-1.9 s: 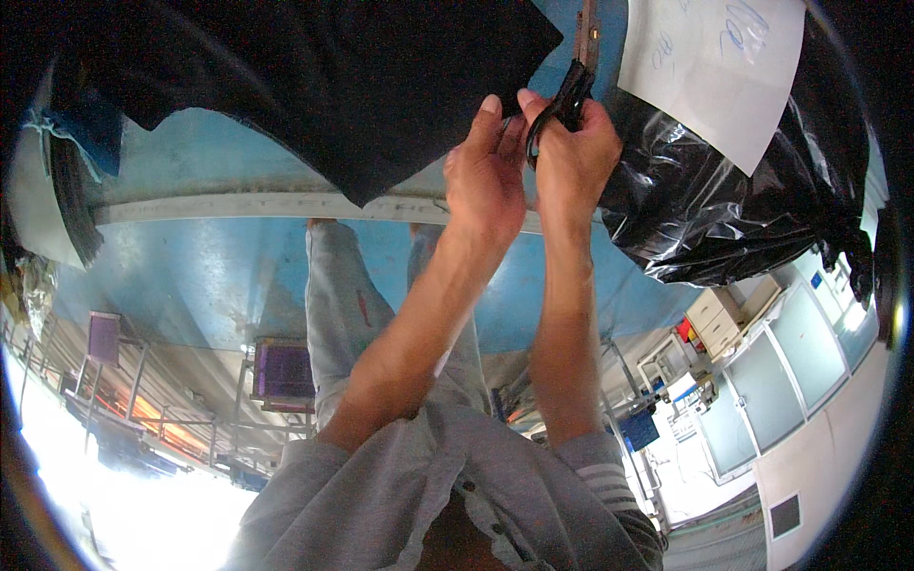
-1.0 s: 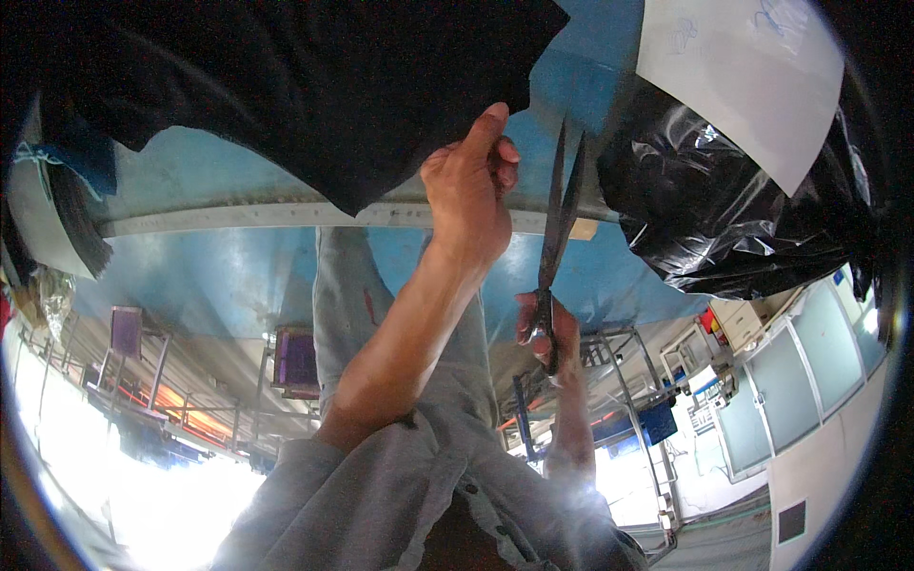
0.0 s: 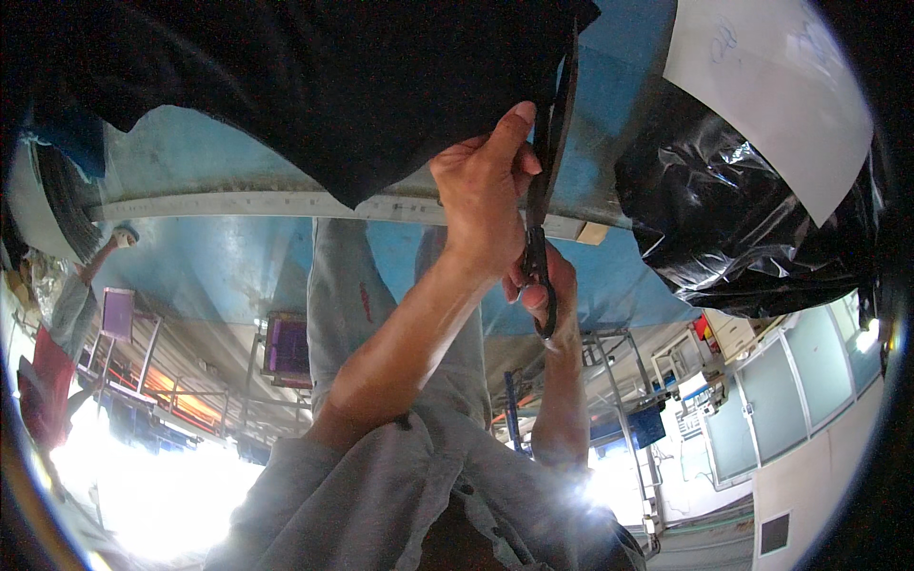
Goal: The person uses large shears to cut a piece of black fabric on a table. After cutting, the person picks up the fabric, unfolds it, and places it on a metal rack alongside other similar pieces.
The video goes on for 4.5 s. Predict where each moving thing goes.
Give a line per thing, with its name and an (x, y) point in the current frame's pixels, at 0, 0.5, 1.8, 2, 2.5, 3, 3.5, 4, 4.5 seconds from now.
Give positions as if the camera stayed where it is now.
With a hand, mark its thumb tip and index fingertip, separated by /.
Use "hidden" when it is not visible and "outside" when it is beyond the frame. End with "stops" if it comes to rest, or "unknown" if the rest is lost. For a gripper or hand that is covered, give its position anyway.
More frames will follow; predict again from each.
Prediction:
large black-handled shears: (544, 186) (546, 188) (544, 188) (545, 188) (543, 188) (539, 185) (537, 178) (541, 164) (541, 162)
left hand: (523, 113)/(527, 142) (524, 112)/(534, 136) (521, 110)/(528, 132) (520, 107)/(528, 135) (521, 107)/(526, 138) (495, 107)/(511, 140) (480, 122)/(499, 166) stops
right hand: (515, 283)/(519, 265) (518, 290)/(521, 270) (510, 281)/(518, 274) (506, 276)/(516, 273) (500, 274)/(515, 273) (493, 277)/(509, 271) (494, 272)/(504, 263) (505, 274)/(501, 239) (500, 272)/(503, 242)

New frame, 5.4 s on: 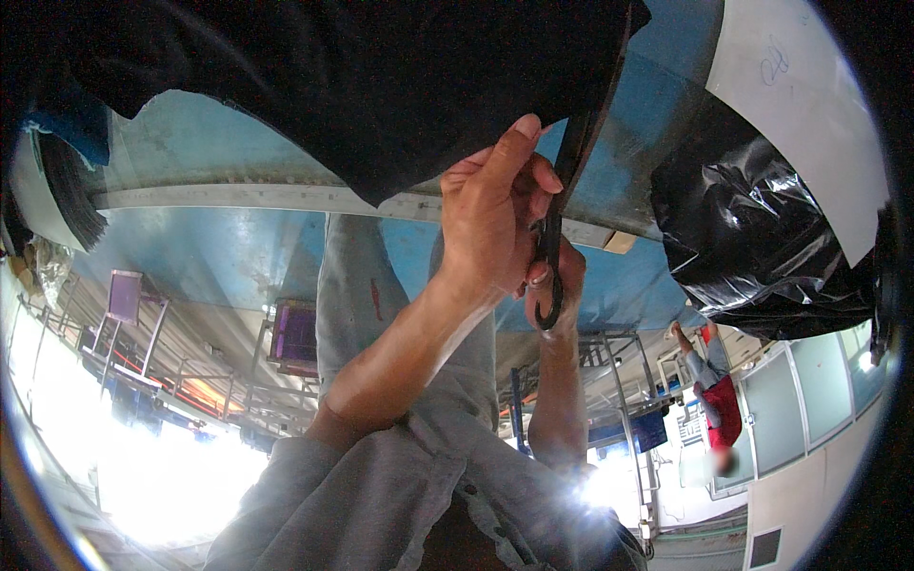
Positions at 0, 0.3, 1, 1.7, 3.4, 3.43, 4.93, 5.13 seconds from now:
large black-handled shears: (570, 168) (569, 167) (559, 165) (557, 161) (532, 158) (532, 158) (529, 166) (527, 167)
black fabric panel: (364, 74) (364, 73) (364, 70) (365, 67) outside outside outside outside
left hand: (522, 128)/(540, 167) (521, 129)/(539, 160) (511, 122)/(553, 126) (507, 117)/(553, 129) (513, 119)/(514, 114) (514, 119)/(513, 114) (527, 123)/(526, 113) (524, 125)/(523, 115)
right hand: (539, 269)/(519, 245) (536, 264)/(514, 243) (524, 260)/(502, 233) (507, 262)/(495, 239) (463, 237)/(465, 240) (463, 237)/(464, 240) (482, 268)/(461, 241) (478, 266)/(460, 240)

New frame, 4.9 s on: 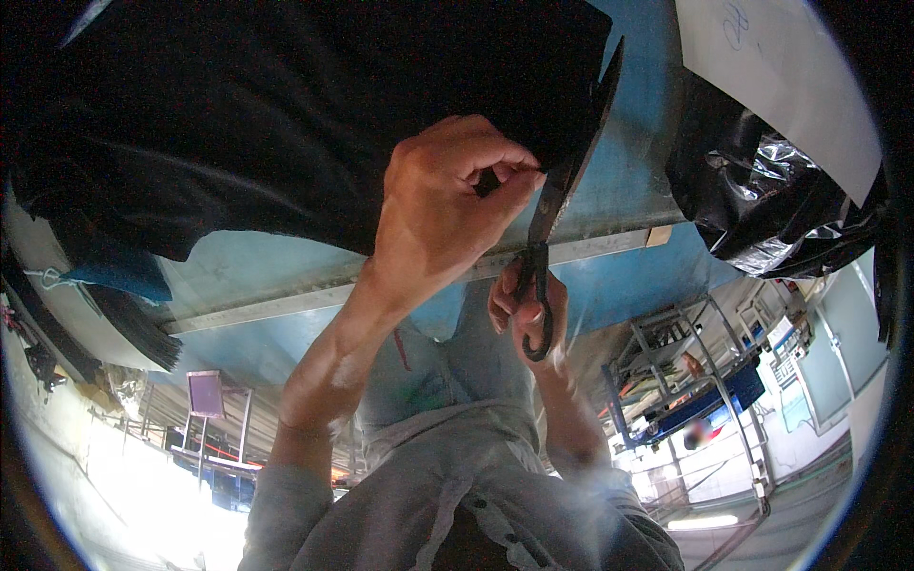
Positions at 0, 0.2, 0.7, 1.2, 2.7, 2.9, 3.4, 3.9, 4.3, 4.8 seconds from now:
left hand: (533, 176)/(529, 168) (532, 179)/(527, 171) (526, 187)/(524, 177) (523, 189)/(522, 180) (523, 195)/(520, 181) stops
right hand: (535, 315)/(513, 287) (531, 314)/(511, 287) (527, 312)/(512, 299) (510, 287)/(507, 289) (497, 286)/(498, 291) (511, 290)/(502, 284) (499, 272)/(509, 277) (503, 264)/(501, 275) (498, 262)/(499, 275) (501, 262)/(513, 265)

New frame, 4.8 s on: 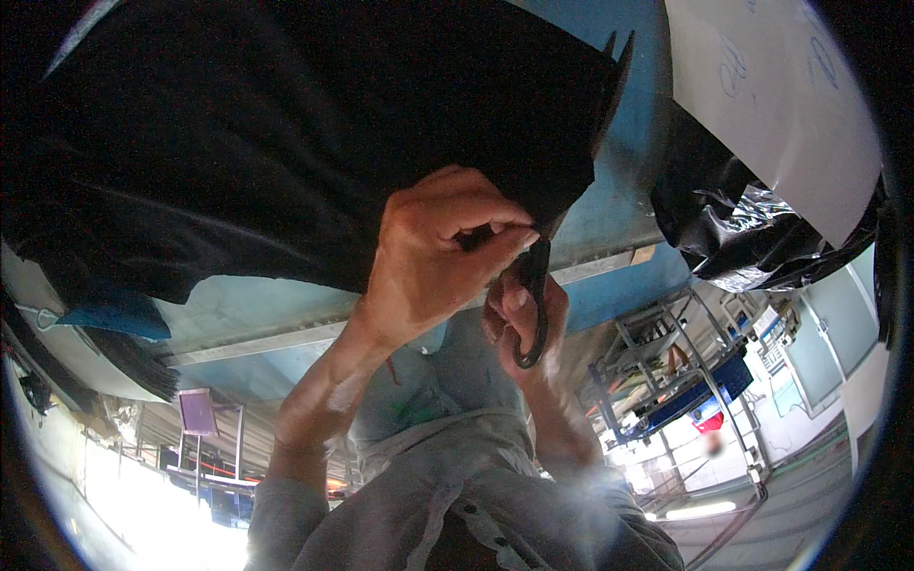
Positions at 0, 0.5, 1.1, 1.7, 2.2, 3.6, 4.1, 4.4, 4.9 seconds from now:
large black-handled shears: (554, 226) (553, 229) (553, 228) (554, 229) (553, 231) (566, 299) (593, 312) (631, 299) (623, 301)
black fabric panel: (314, 143) (312, 145) (313, 144) (315, 147) (314, 150) (278, 131) (278, 131) (278, 131) (208, 133)
left hand: (524, 235)/(521, 223) (522, 238)/(522, 226) (525, 238)/(522, 226) (526, 237)/(523, 224) (527, 238)/(523, 225) (476, 214)/(488, 187) (562, 296)/(565, 250) (416, 286)/(411, 279) (376, 209)/(363, 196)
right hand: (500, 290)/(510, 289) (491, 292)/(509, 293) (508, 277)/(506, 291) (506, 278)/(503, 287) (502, 275)/(504, 293) (539, 366)/(542, 359) (581, 370)/(585, 364) (616, 337)/(632, 334) (607, 347)/(626, 331)

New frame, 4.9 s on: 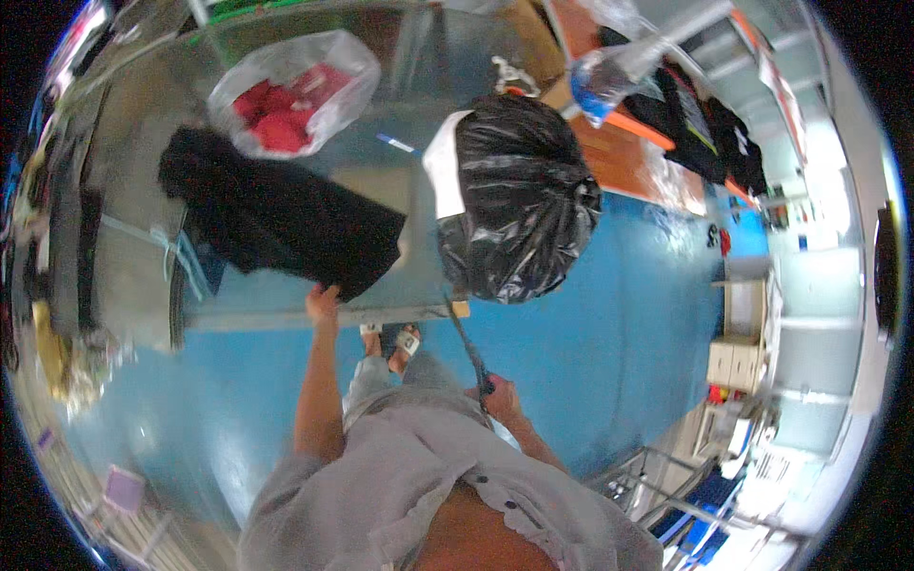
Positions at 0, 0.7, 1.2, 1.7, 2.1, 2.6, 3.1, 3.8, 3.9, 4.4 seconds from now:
large black-handled shears: (474, 357) (387, 273) (377, 197) hidden hidden hidden hidden hidden hidden hidden
black fabric panel: (286, 217) (321, 549) outside (179, 553) (107, 526) hidden hidden hidden hidden hidden
left hand: (334, 288)/(330, 284) outside outside (195, 561)/(194, 558) (117, 533)/(115, 529) unknown
right hand: (469, 391)/(488, 387) (391, 309)/(402, 311) (364, 216)/(381, 216) (303, 255)/(308, 250) (47, 352)/(49, 344) (64, 459)/(55, 456) unknown

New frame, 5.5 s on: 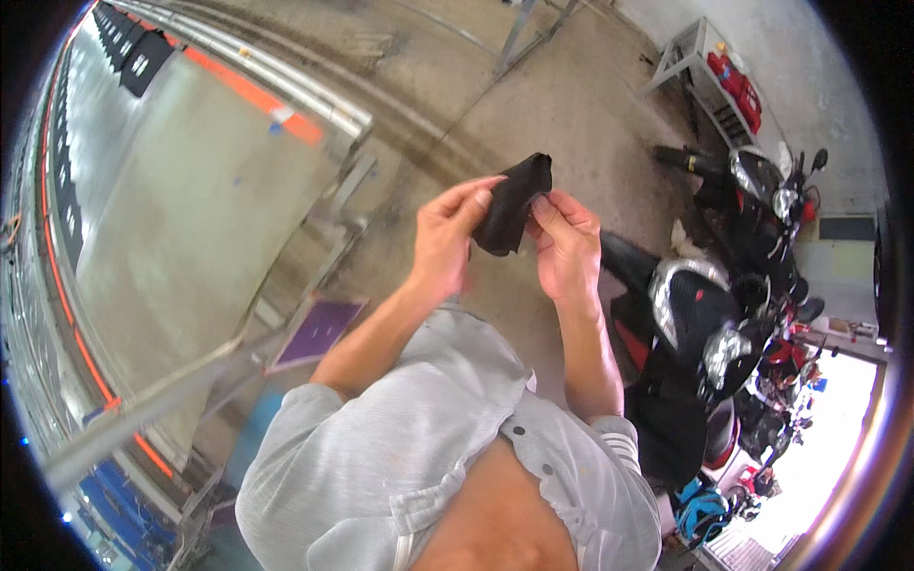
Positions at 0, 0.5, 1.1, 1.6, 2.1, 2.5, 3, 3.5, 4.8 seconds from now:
black fabric panel: (511, 204) outside outside outside outside outside hidden hidden hidden
left hand: (489, 192)/(489, 173) outside outside outside outside outside outside unknown
right hand: (535, 199)/(524, 188) outside outside unknown

